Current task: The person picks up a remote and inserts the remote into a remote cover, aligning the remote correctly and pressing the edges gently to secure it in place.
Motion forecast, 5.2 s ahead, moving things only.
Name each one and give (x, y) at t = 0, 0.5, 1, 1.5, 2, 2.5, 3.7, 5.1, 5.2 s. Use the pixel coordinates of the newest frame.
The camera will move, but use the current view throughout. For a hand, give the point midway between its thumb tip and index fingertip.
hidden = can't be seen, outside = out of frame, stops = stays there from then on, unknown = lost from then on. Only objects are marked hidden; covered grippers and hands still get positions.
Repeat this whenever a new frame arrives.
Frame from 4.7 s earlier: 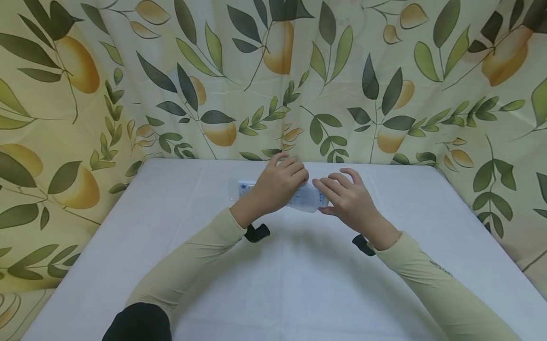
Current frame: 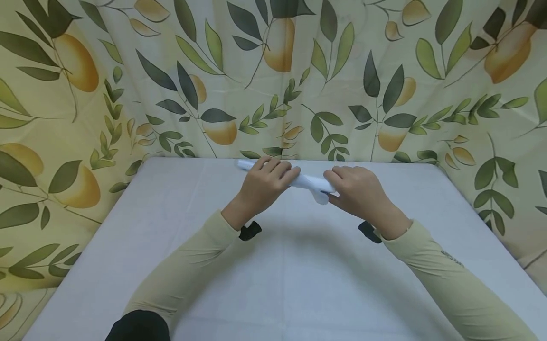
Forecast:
white remote control: (288, 177) (289, 184) (292, 183) (292, 184) (297, 158) (298, 148) (292, 156) (280, 193) (281, 190)
clear remote cover: (288, 180) (288, 186) (290, 185) (292, 186) (295, 159) (296, 149) (290, 157) (279, 194) (280, 191)
left hand: (303, 172) (299, 176) (300, 176) (305, 181) (304, 172) (309, 170) (306, 175) (311, 180) (310, 178)
right hand: (338, 185) (336, 189) (333, 194) (334, 191) (338, 176) (336, 171) (331, 173) (320, 194) (321, 191)

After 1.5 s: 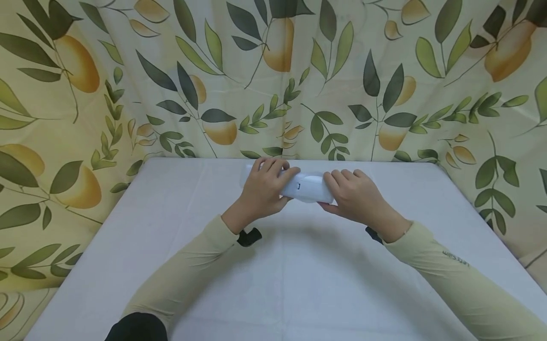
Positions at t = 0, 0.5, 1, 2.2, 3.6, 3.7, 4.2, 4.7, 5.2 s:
white remote control: (292, 184) (297, 158) (297, 148) (292, 155) (280, 192) (281, 190) (291, 167) (293, 158) (290, 158)
clear remote cover: (291, 186) (295, 159) (296, 149) (290, 156) (279, 193) (280, 191) (289, 168) (291, 159) (288, 159)
left hand: (305, 181) (304, 171) (308, 170) (305, 174) (311, 180) (309, 177) (303, 177) (308, 178) (310, 186)
right hand: (334, 190) (338, 176) (336, 171) (330, 173) (319, 193) (321, 191) (330, 176) stops

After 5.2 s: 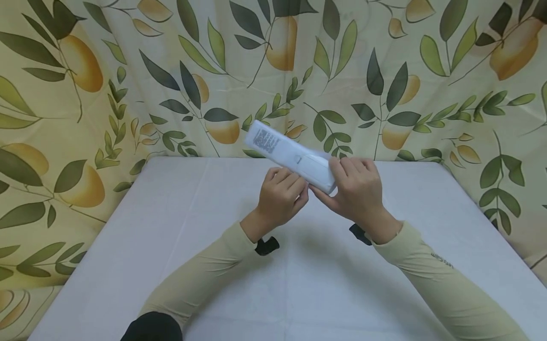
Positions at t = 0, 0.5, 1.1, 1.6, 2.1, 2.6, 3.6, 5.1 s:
white remote control: (293, 157) (292, 155) (289, 176) (286, 185) (291, 176) (299, 166) (292, 171) (287, 178)
clear remote cover: (291, 158) (290, 156) (288, 177) (285, 186) (290, 177) (298, 168) (293, 174) (288, 181)
left hand: (314, 185) (312, 183) (311, 169) (314, 178) (315, 172) (307, 163) (299, 173) (293, 182)
right hand: (333, 173) (330, 169) (330, 180) (323, 190) (331, 180) (342, 170) (335, 184) (339, 188)

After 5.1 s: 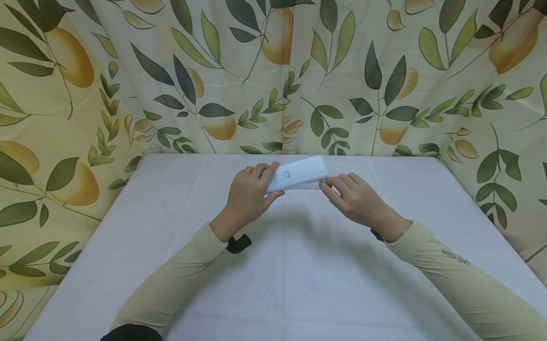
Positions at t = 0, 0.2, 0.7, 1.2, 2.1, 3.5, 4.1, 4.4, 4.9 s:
white remote control: (284, 175) (284, 175) (282, 184) (280, 184) (281, 186) (285, 197) (280, 191) (282, 194) (280, 199)
clear remote cover: (285, 178) (285, 178) (283, 184) (282, 183) (283, 185) (286, 195) (282, 190) (284, 193) (282, 199)
left hand: (290, 179) (290, 180) (290, 184) (289, 185) (290, 185) (289, 194) (287, 190) (290, 192) (287, 196)
right hand: (336, 185) (339, 183) (340, 187) (335, 189) (333, 191) (340, 196) (333, 206) (335, 210) (333, 213)

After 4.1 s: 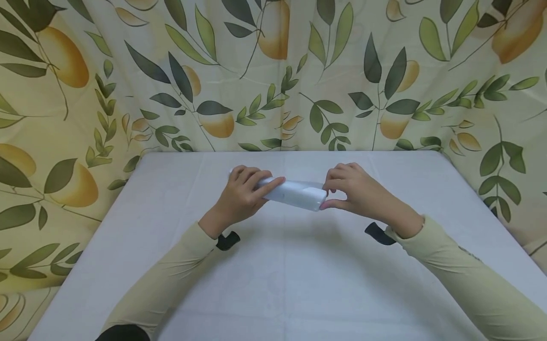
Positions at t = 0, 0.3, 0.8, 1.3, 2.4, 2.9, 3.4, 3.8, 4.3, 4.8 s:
white remote control: (279, 189) (281, 192) (279, 198) (276, 195) (278, 191) (282, 192) (289, 177) (292, 176) (294, 180) (293, 172)
clear remote cover: (280, 189) (283, 192) (281, 197) (278, 194) (278, 191) (282, 192) (289, 177) (292, 176) (294, 180) (293, 172)
left hand: (286, 187) (289, 190) (286, 194) (285, 192) (283, 192) (291, 190) (279, 172) (278, 177) (291, 173) (284, 158)
right hand: (333, 203) (335, 208) (333, 210) (333, 192) (323, 189) (321, 194) (331, 181) (340, 176) (324, 188) (327, 184)

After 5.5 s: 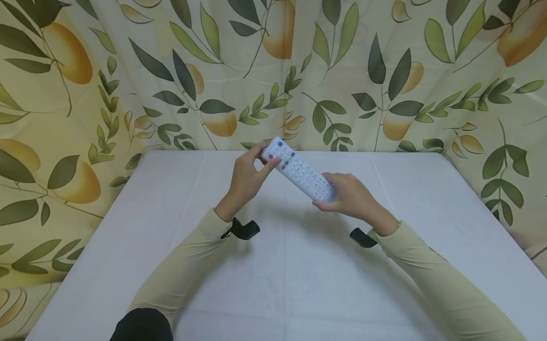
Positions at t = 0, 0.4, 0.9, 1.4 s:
white remote control: (300, 171) (305, 160) (302, 162) (299, 156)
clear remote cover: (300, 171) (305, 160) (302, 162) (299, 156)
left hand: (285, 153) (288, 149) (297, 151) (301, 153)
right hand: (326, 191) (323, 187) (317, 184) (313, 167)

